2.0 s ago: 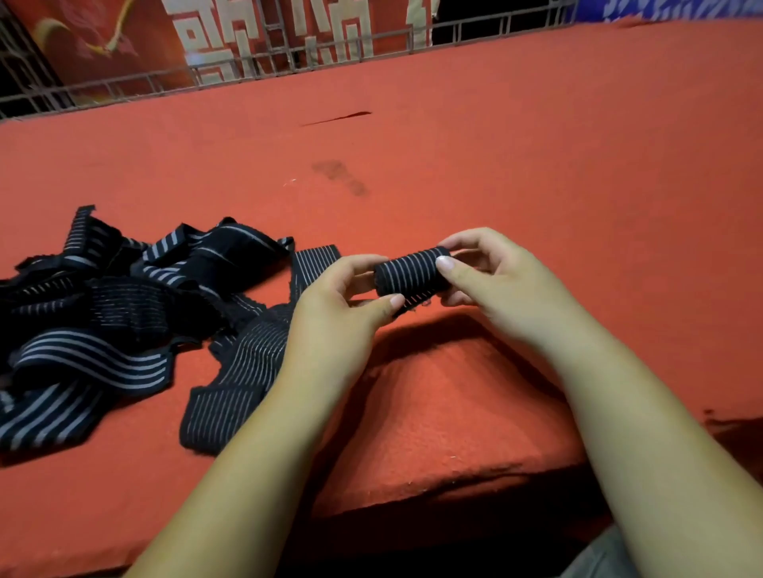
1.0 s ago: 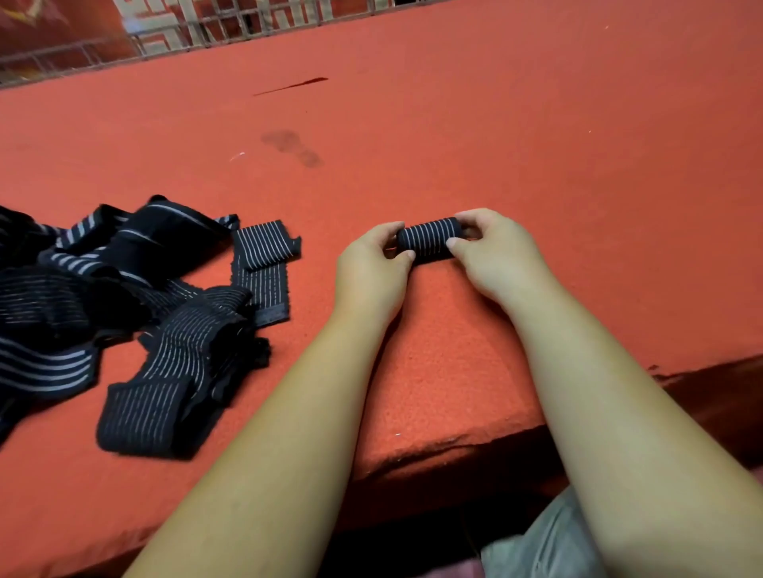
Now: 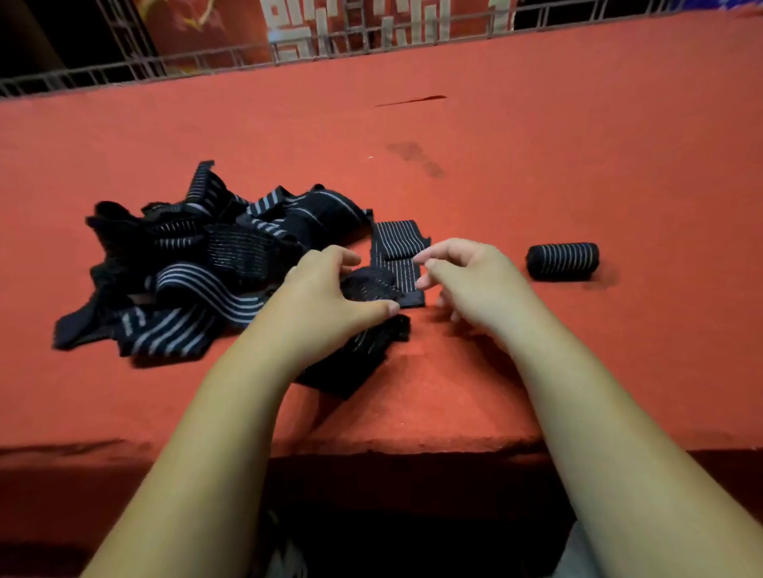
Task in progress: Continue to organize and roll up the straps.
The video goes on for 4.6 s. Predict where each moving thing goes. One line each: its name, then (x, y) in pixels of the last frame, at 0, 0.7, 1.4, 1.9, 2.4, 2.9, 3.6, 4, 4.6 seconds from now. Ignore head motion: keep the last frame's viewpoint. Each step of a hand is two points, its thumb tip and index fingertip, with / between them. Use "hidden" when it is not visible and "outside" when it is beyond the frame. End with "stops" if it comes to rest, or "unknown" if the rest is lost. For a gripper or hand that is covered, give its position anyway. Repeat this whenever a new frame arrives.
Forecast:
black pinstriped elastic strap: (364, 328) (363, 333) (330, 287) (351, 285) (489, 379) (490, 348) (462, 376) (464, 363) (450, 358)
black pinstriped elastic strap: hidden hidden hidden hidden (309, 437) (374, 326) (335, 325) (342, 338) (331, 344)
frayed black pinstriped strap: (244, 254) (244, 254) (373, 258) (301, 265) (118, 285) stops
left hand: (396, 307)/(364, 265) (335, 300)/(352, 270) (272, 257)/(273, 207) (281, 247)/(278, 213) (383, 370)/(428, 327) (383, 346)/(363, 307) (312, 279)/(335, 293) (338, 303)/(361, 296) (310, 263)/(324, 249)
right hand: (435, 266)/(416, 265) (371, 293)/(367, 273) (405, 270)/(397, 252) (366, 224)/(363, 231) (487, 195)/(478, 197) (488, 278)/(476, 267) (416, 332)/(420, 327) (406, 307)/(414, 305) (384, 314)/(397, 314)

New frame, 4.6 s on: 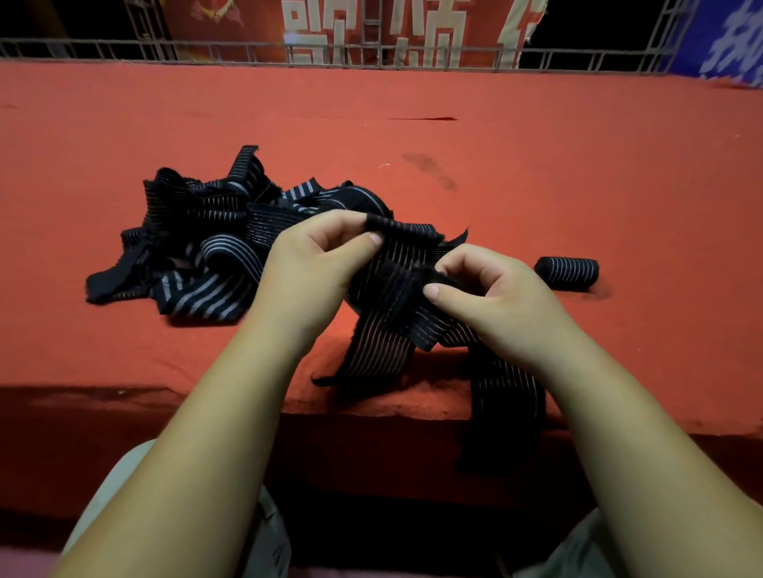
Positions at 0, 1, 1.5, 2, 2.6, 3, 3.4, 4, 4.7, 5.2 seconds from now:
black pinstriped elastic strap: (477, 340) (412, 359) (408, 376) (399, 366) (408, 367) (410, 347) (406, 283) (413, 331) (411, 338) (411, 339)
black pinstriped elastic strap: (384, 312) (359, 386) (360, 418) (350, 418) (352, 417) (352, 426) hidden hidden hidden hidden
left hand: (373, 241)/(387, 229) (356, 215)/(369, 210) (337, 234)/(349, 236) (353, 249)/(368, 241) (377, 247)/(387, 233) (384, 210)/(395, 195) (363, 87)/(370, 97) (376, 215)/(371, 238) (386, 243)/(390, 246) (378, 242)/(388, 244)
right hand: (432, 292)/(443, 292) (424, 254)/(414, 259) (415, 273)/(403, 278) (418, 260)/(407, 269) (432, 256)/(430, 267) (453, 230)/(467, 222) (477, 216)/(452, 284) (425, 308)/(431, 332) (428, 263)/(425, 256) (433, 264)/(426, 257)

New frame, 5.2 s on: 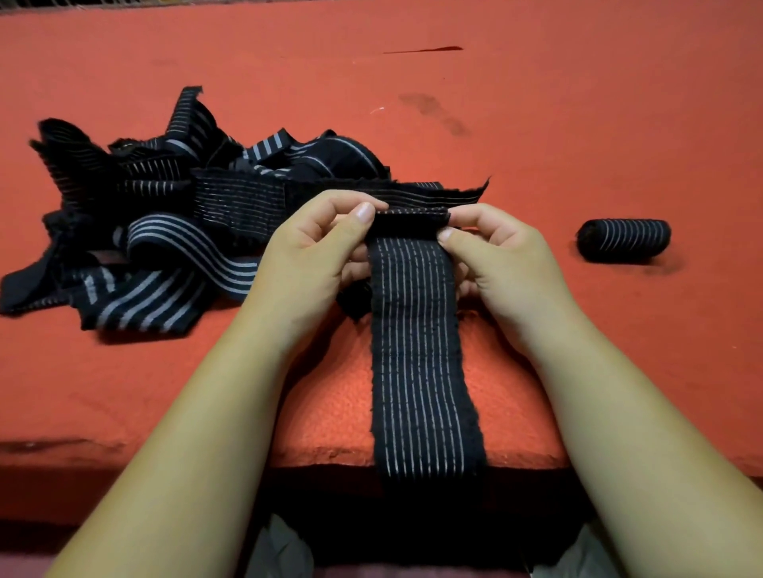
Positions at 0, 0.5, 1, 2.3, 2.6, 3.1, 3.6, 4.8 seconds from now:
black pinstriped elastic strap: (418, 346) (423, 347) (421, 348) (421, 347) (422, 344) (422, 342) (428, 340) (436, 338)
left hand: (366, 215)/(380, 216) (383, 241)/(388, 223) (377, 234)/(388, 232) (387, 245)/(395, 222) (386, 235)/(387, 227) (386, 245)/(383, 224) (406, 285)/(381, 302) (399, 283)/(406, 302)
right hand: (445, 240)/(435, 231) (448, 216)/(431, 230) (433, 241)/(429, 227) (446, 225)/(431, 223) (441, 241)/(435, 221) (445, 238)/(430, 223) (461, 229)/(456, 209) (465, 225)/(462, 201)

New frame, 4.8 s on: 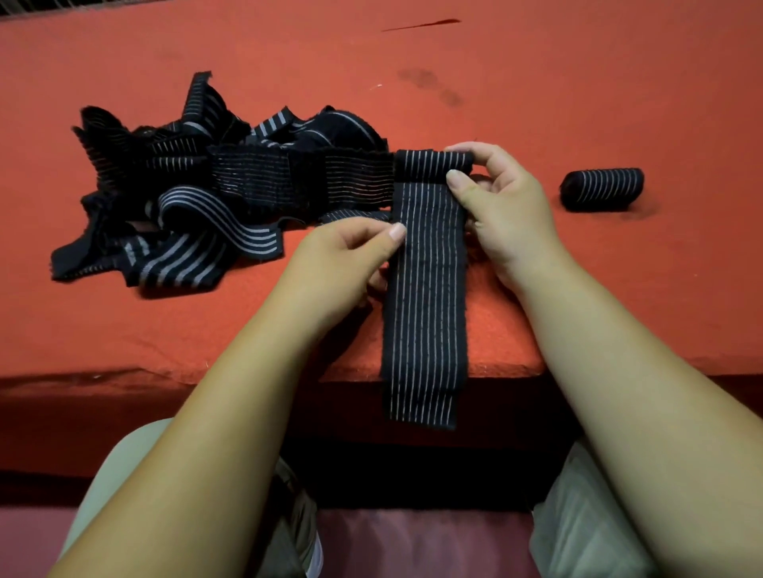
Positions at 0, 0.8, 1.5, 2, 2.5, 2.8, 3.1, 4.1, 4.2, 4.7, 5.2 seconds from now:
black pinstriped elastic strap: (428, 280) (422, 286) (425, 289) (424, 281) (421, 274) (420, 265) (422, 261) (413, 246) (416, 244) (420, 236) (416, 231)
left hand: (393, 232)/(400, 249) (398, 181)/(403, 170) (397, 195)/(397, 176) (394, 193)/(397, 182) (389, 188)/(384, 180) (388, 186)/(383, 174) (393, 190)/(392, 181) (381, 181)/(387, 167) (386, 184)/(392, 163) (388, 185)/(396, 183) (381, 195)/(384, 178)
right hand: (450, 179)/(446, 158) (437, 197)/(429, 168) (443, 195)/(437, 182) (434, 186)/(424, 186) (429, 188)/(429, 168) (445, 185)/(434, 172) (446, 184)/(430, 166) (429, 188)/(424, 157) (437, 175)/(429, 158) (447, 201)/(440, 166) (438, 196)/(428, 175)

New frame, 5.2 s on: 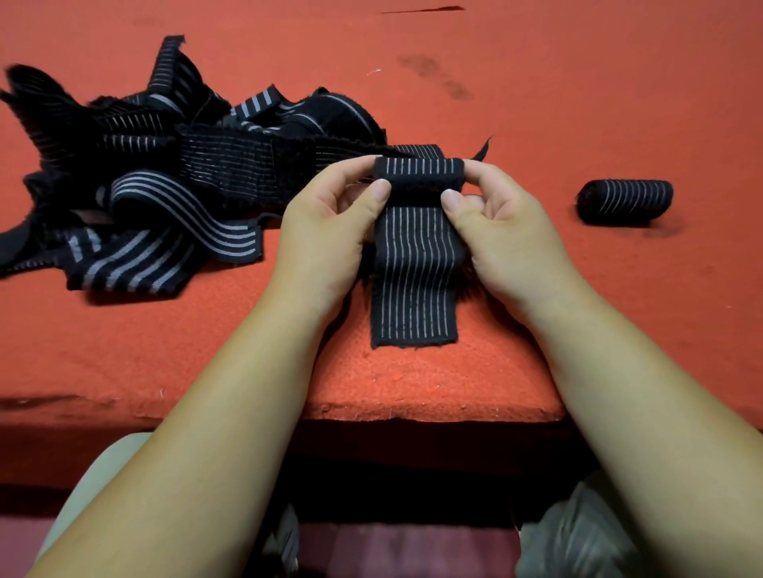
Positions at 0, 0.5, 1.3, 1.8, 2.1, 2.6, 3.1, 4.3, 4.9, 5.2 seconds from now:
black pinstriped elastic strap: (417, 238) (429, 235) (430, 231) (428, 231) (429, 217) (426, 215) (453, 201) (590, 213) (639, 224) (632, 224)
left hand: (380, 194)/(383, 174) (397, 211)/(387, 166) (397, 191)/(400, 184) (393, 187)/(402, 188) (392, 188)/(397, 172) (394, 190)/(399, 171) (427, 201)/(439, 179) (573, 221)/(561, 182) (616, 237)/(613, 208) (617, 233)/(604, 203)
right hand: (446, 199)/(435, 174) (452, 195)/(443, 178) (451, 188)/(440, 181) (452, 191)/(444, 165) (454, 188)/(441, 175) (461, 181)/(434, 190) (480, 191)/(472, 172) (606, 242)/(622, 196) (683, 220)/(675, 206) (685, 216)/(672, 207)

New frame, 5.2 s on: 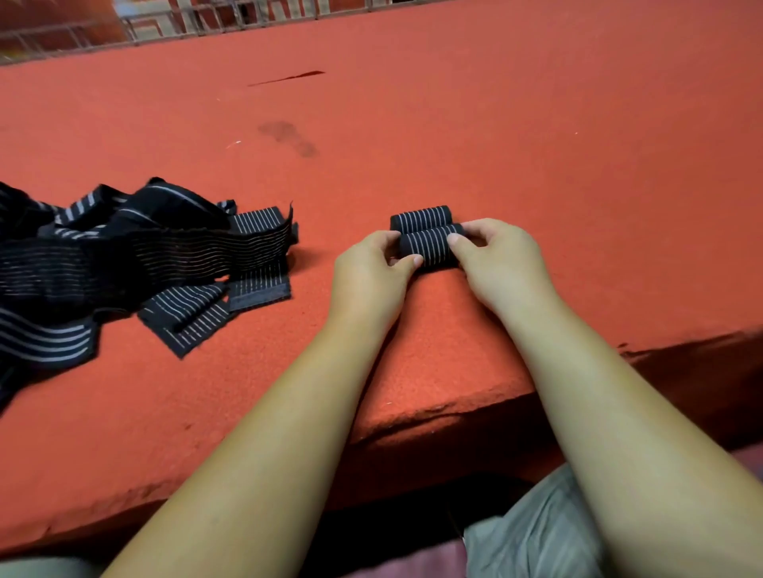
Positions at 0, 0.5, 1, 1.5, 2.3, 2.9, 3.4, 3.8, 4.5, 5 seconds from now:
frayed black pinstriped strap: (107, 268) (107, 268) (126, 268) (116, 281) (162, 339) (92, 314) (106, 329) (123, 314) (179, 309) (164, 282)
left hand: (415, 257)/(403, 235) (368, 264)/(364, 243) (202, 289)/(192, 226) (193, 318)/(199, 293) (75, 328)/(22, 288) (55, 348)/(36, 298) (8, 363)/(22, 310) (10, 369)/(40, 299) outside outside
right hand: (457, 234)/(454, 228) (453, 230)/(449, 213) (307, 249)/(299, 235) (227, 291)/(227, 266) (239, 344)/(203, 321) (35, 314)/(5, 292) (126, 254)/(93, 253) outside (74, 248)/(65, 253) outside/(32, 205)

